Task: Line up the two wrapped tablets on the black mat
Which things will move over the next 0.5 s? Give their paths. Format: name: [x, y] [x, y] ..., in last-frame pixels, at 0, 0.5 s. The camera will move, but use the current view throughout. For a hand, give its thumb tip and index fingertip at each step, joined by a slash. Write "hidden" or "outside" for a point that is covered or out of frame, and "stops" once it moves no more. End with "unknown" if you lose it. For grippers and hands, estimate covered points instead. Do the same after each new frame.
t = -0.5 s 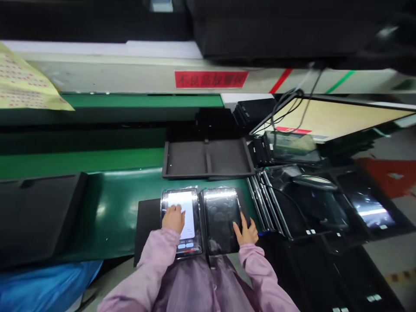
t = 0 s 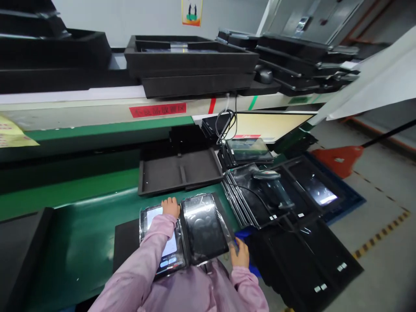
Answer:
left hand: [177, 205]/[175, 202] [142, 244]/[136, 244]
right hand: [231, 244]/[233, 240] [225, 240]/[222, 242]

